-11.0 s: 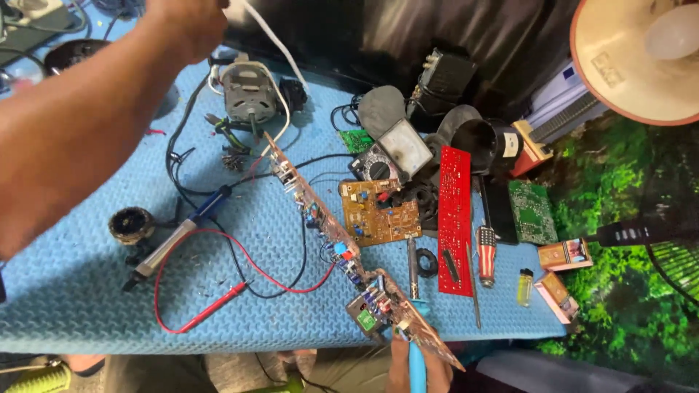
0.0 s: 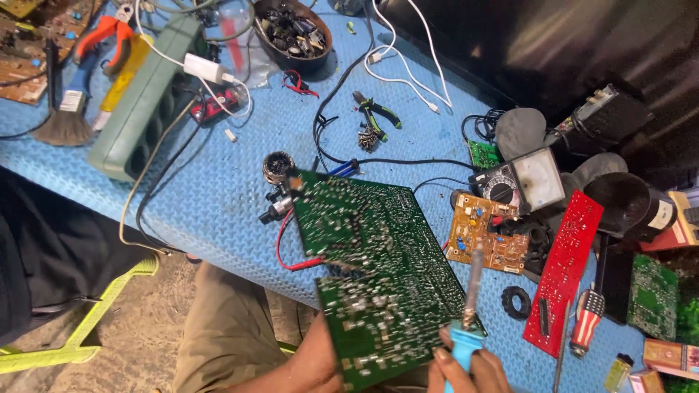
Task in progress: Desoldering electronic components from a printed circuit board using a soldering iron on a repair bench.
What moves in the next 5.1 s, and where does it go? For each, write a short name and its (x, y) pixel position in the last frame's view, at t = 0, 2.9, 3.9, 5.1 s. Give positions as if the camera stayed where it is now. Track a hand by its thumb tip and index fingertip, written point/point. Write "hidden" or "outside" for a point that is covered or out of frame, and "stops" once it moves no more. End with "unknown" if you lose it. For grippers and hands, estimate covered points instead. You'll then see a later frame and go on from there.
large brown and green circuit board: (377, 273) (519, 224) (488, 209) (489, 213)
soldering iron with light blue handle: (466, 333) (530, 371) (519, 341) (514, 339)
left hand: (388, 371)/(382, 374) (334, 326)/(341, 332) (354, 278)/(361, 273) (391, 274)/(401, 245)
right hand: (436, 352)/(437, 334) (512, 340)/(542, 345) (502, 316)/(518, 316) (496, 315)/(513, 314)

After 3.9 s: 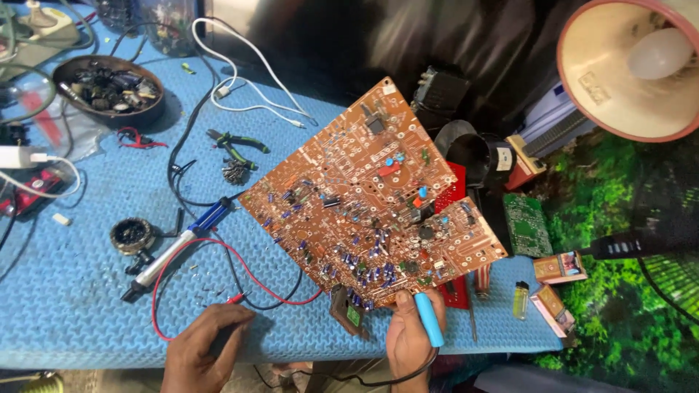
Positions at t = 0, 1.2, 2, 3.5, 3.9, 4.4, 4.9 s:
large brown and green circuit board: (366, 205) (358, 211) (358, 214) (357, 212) (358, 217) (364, 214) (378, 223)
soldering iron with light blue handle: (426, 313) (424, 313) (423, 313) (423, 313) (423, 315) (418, 321) (412, 320)
left hand: (243, 326)/(250, 317) (272, 309)/(274, 275) (268, 311)/(272, 278) (269, 312)/(272, 284) (274, 309)/(277, 282) (347, 245)/(328, 211) (418, 213)/(399, 136)
right hand: (406, 297)/(420, 291) (403, 298)/(417, 290) (403, 299)/(416, 294) (402, 298)/(415, 296) (402, 298)/(412, 299) (394, 303)/(411, 297) (390, 302)/(404, 296)

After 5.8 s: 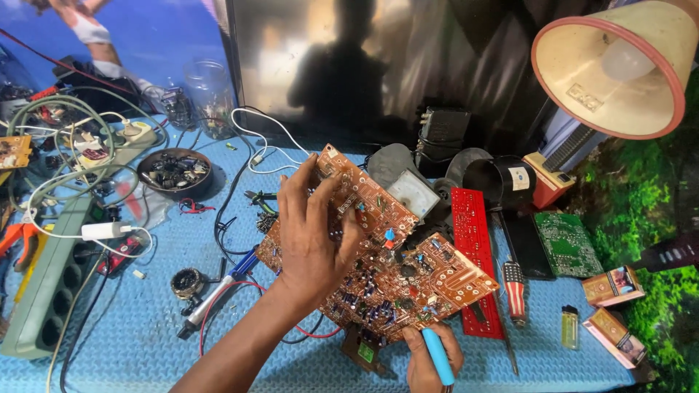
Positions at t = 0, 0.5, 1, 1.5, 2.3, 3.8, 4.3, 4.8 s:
large brown and green circuit board: (371, 253) (374, 251) (360, 273) (360, 305) (345, 324) (330, 313) (322, 312) (314, 310)
soldering iron with light blue handle: (436, 350) (431, 353) (436, 354) (442, 354) (422, 373) (456, 354) outside outside
left hand: (351, 212)/(338, 181) (360, 262)/(350, 240) (342, 274)/(338, 248) (292, 331)/(303, 297) (270, 344)/(276, 334) (283, 375)/(279, 379) (286, 370)/(273, 383) (283, 370)/(268, 384)

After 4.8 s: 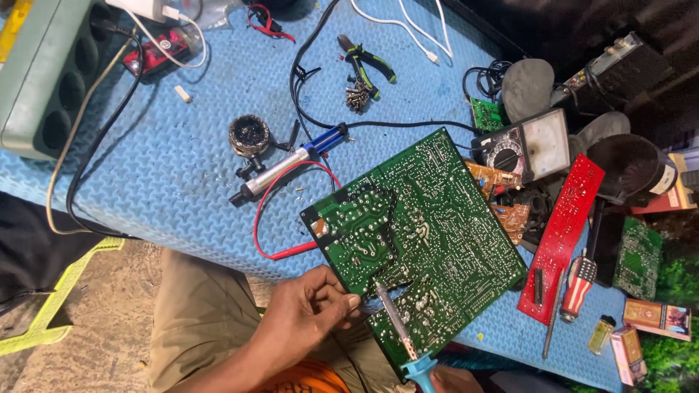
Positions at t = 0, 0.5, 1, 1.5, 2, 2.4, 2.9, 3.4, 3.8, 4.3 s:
right hand: (432, 368)/(425, 378) (417, 390)/(434, 390) (419, 388)/(430, 356) (427, 385)/(433, 350) outside/(444, 363) (441, 383)/(432, 363) (446, 370)/(432, 353) outside/(434, 356) stops

